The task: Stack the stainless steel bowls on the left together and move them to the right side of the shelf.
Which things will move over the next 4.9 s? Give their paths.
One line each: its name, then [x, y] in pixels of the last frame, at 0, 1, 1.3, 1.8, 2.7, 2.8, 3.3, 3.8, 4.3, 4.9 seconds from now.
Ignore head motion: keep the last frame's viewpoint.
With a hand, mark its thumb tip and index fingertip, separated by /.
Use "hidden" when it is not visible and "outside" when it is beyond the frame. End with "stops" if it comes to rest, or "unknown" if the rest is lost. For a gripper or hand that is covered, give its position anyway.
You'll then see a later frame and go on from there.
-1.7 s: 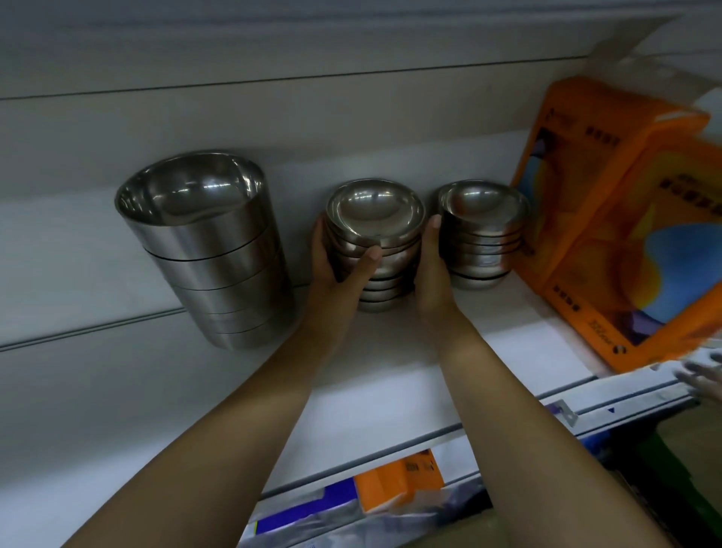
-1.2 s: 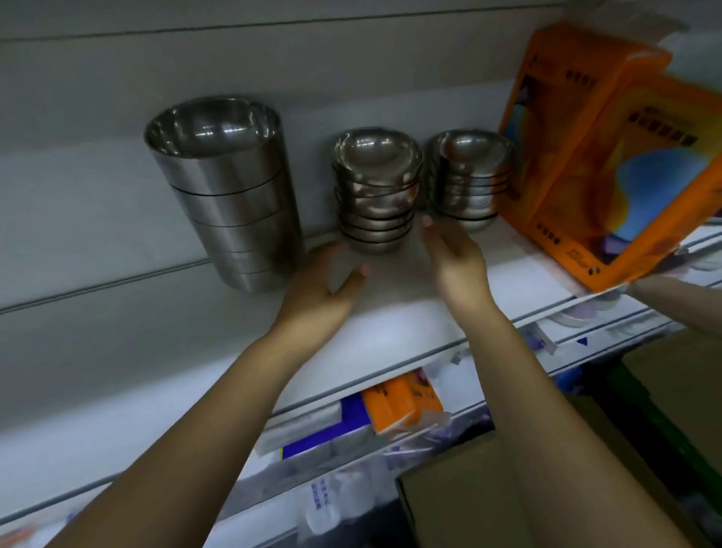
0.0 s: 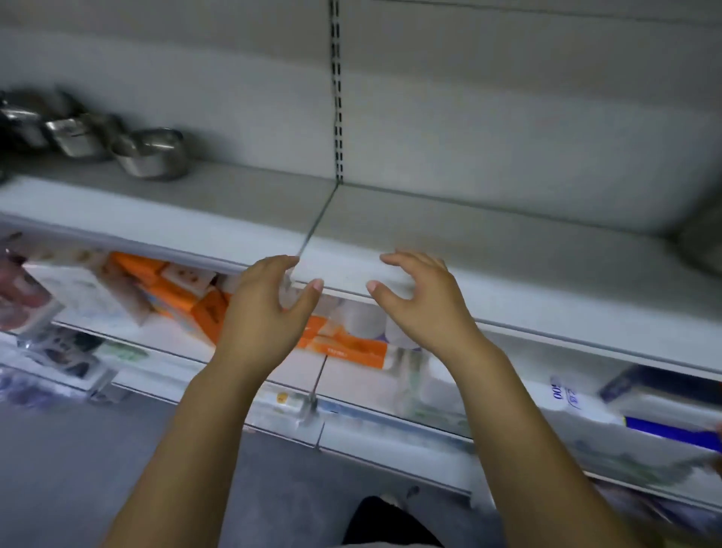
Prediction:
left hand: [322, 282]/[305, 259] [16, 212]/outside outside outside outside outside outside outside outside outside
right hand: [377, 284]/[385, 258] [119, 205]/[122, 188] [51, 187]/[61, 170] outside outside outside outside outside outside/[8, 141] outside

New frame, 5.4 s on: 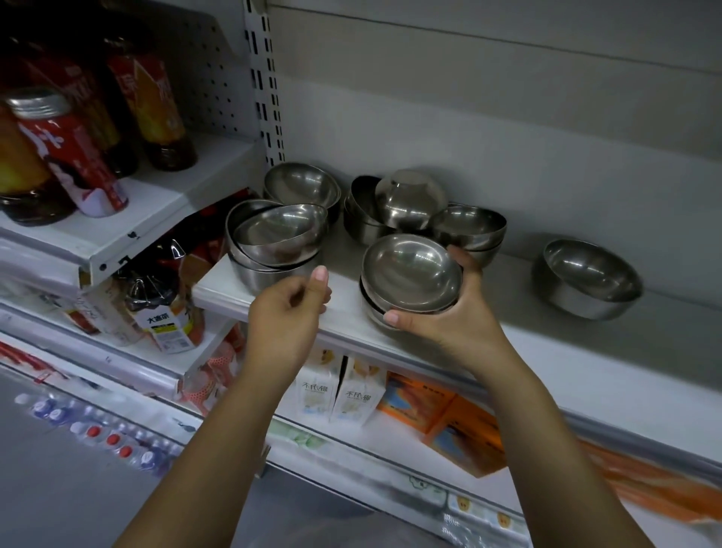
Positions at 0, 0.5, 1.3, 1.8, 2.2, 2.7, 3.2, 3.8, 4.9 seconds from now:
small steel bowl: [411, 275] [404, 278] [394, 312] stops
nested pair of small steel bowls: [281, 234] [281, 234] [276, 231] [283, 221] [374, 231] [408, 273] [393, 286] stops
small steel bowl: hidden hidden hidden hidden [271, 236] [271, 236] [271, 236] [265, 236] [317, 194]
left hand: [320, 267]/[330, 292] [316, 270]/[309, 292] [219, 226]/[223, 233] [225, 237]/[229, 237] [226, 237]/[220, 232] [239, 235]/[235, 235] [217, 244]/[226, 236] [186, 242]/[228, 240] [245, 250]/[236, 241]
right hand: [388, 322]/[444, 246] [383, 325]/[430, 259] [257, 261]/[304, 180] [261, 240]/[310, 164] [346, 262]/[389, 191] [380, 298]/[449, 237] [323, 280]/[373, 192] [245, 264]/[271, 190] [284, 204]/[306, 130]

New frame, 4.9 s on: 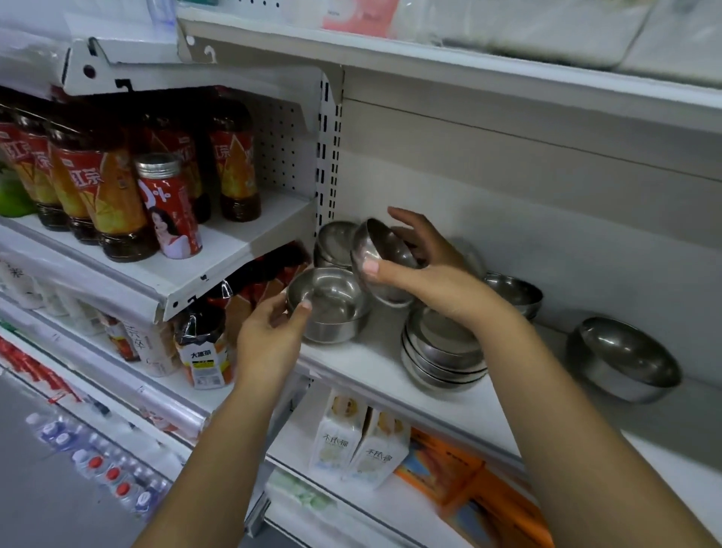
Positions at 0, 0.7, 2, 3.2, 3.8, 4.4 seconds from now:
small steel bowl: [385, 261] [456, 319] [469, 329] stops
small steel bowl: [463, 255] [463, 255] [463, 255] [499, 216] [494, 257] [475, 304]
left hand: [306, 301]/[296, 290] [415, 299]/[409, 290] [443, 278]/[459, 283] [465, 231]/[447, 226] [450, 234]/[448, 259] [459, 257]/[460, 275]
right hand: [360, 268]/[380, 206] [436, 333]/[463, 262] [521, 266]/[521, 272] [551, 183]/[502, 197] [545, 215]/[520, 224] [528, 287]/[510, 300]

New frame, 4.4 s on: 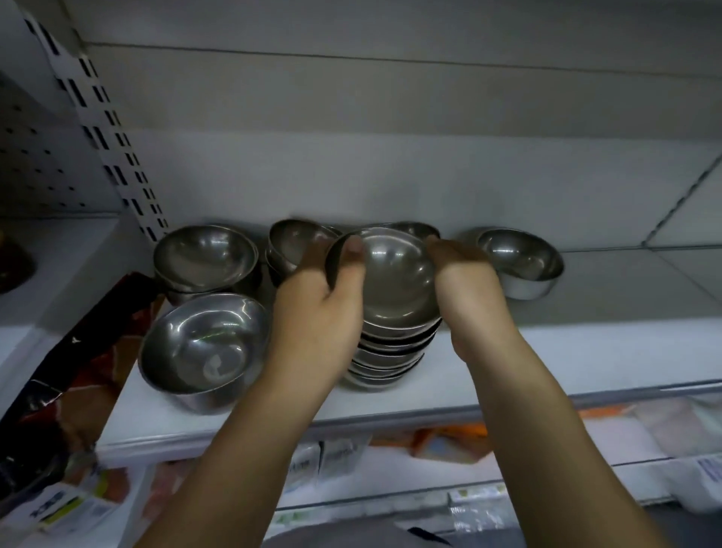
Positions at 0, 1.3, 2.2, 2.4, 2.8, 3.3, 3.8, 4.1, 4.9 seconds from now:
small steel bowl: [378, 382] [516, 397] outside outside outside outside outside outside outside
small steel bowl: [380, 372] [522, 384] outside outside outside outside outside outside outside
nested pair of small steel bowls: [384, 357] [531, 361] outside outside outside outside outside outside outside
small steel bowl: [387, 341] [556, 345] outside outside outside outside outside outside outside
small steel bowl: [386, 279] [558, 287] outside outside outside outside outside outside outside
left hand: [351, 236]/[359, 255] [470, 263]/[511, 259] outside outside outside outside outside outside outside
right hand: [431, 237]/[419, 259] [619, 267]/[539, 266] outside outside outside outside outside outside outside

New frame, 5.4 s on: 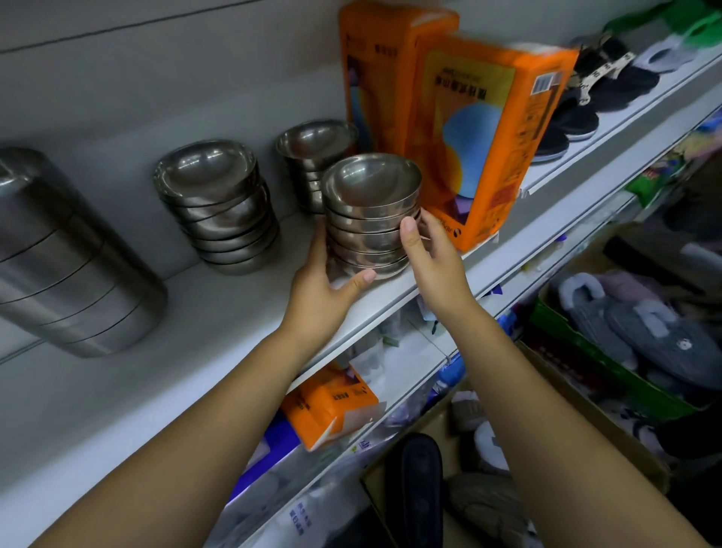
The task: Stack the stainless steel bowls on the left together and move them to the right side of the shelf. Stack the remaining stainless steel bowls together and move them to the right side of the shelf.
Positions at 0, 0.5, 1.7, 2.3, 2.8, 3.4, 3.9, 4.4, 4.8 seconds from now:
small steel bowl: [375, 270] [390, 255] [327, 324] hidden hidden hidden hidden hidden hidden
small steel bowl: [373, 258] [389, 241] [327, 305] hidden hidden hidden hidden hidden hidden
nested pair of small steel bowls: [372, 241] [391, 223] [327, 285] hidden hidden hidden hidden hidden hidden
small steel bowl: [372, 224] [391, 206] [326, 264] hidden hidden hidden hidden hidden hidden
small steel bowl: [371, 186] [391, 170] [323, 236] hidden hidden hidden hidden hidden hidden
left hand: [373, 271]/[331, 216] [380, 256]/[341, 203] [104, 516]/[98, 460] unknown
right hand: [403, 218]/[402, 203] [429, 205]/[409, 217] [206, 472]/[246, 397] outside unknown

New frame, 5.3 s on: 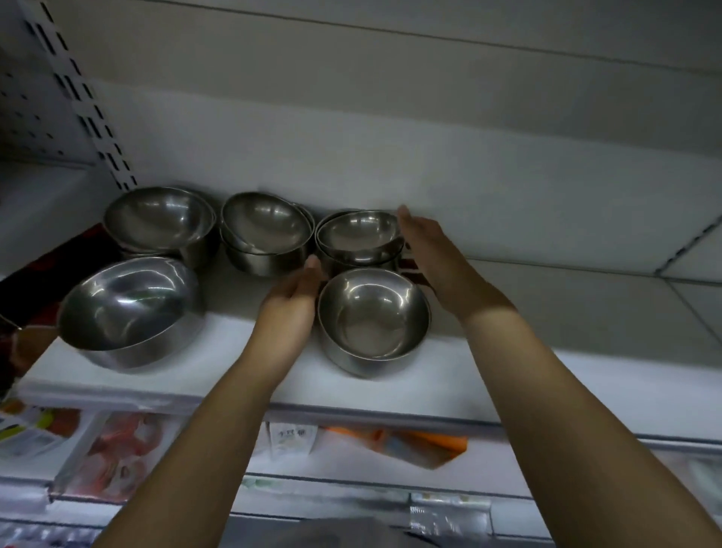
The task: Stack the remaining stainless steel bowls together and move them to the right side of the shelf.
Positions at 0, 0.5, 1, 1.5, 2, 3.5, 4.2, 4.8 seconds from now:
large steel bowl: [359, 259] [367, 251] [385, 301] [375, 338] [374, 339] [374, 291] [255, 307] [247, 313]
small steel bowl: [360, 235] [367, 212] [389, 257] [383, 289] [384, 294] [485, 296] stops
left hand: [316, 255]/[337, 281] [328, 241]/[339, 232] [355, 296]/[337, 259] [349, 338]/[322, 271] [391, 371]/[354, 264] [417, 350]/[349, 261] [299, 372]/[198, 279] [271, 386]/[174, 284]
right hand: [400, 208]/[402, 216] [402, 200]/[391, 204] [444, 250]/[432, 245] [431, 292]/[421, 277] [402, 329]/[409, 279] [469, 338]/[492, 318] [338, 251]/[337, 249] [301, 257]/[299, 251]

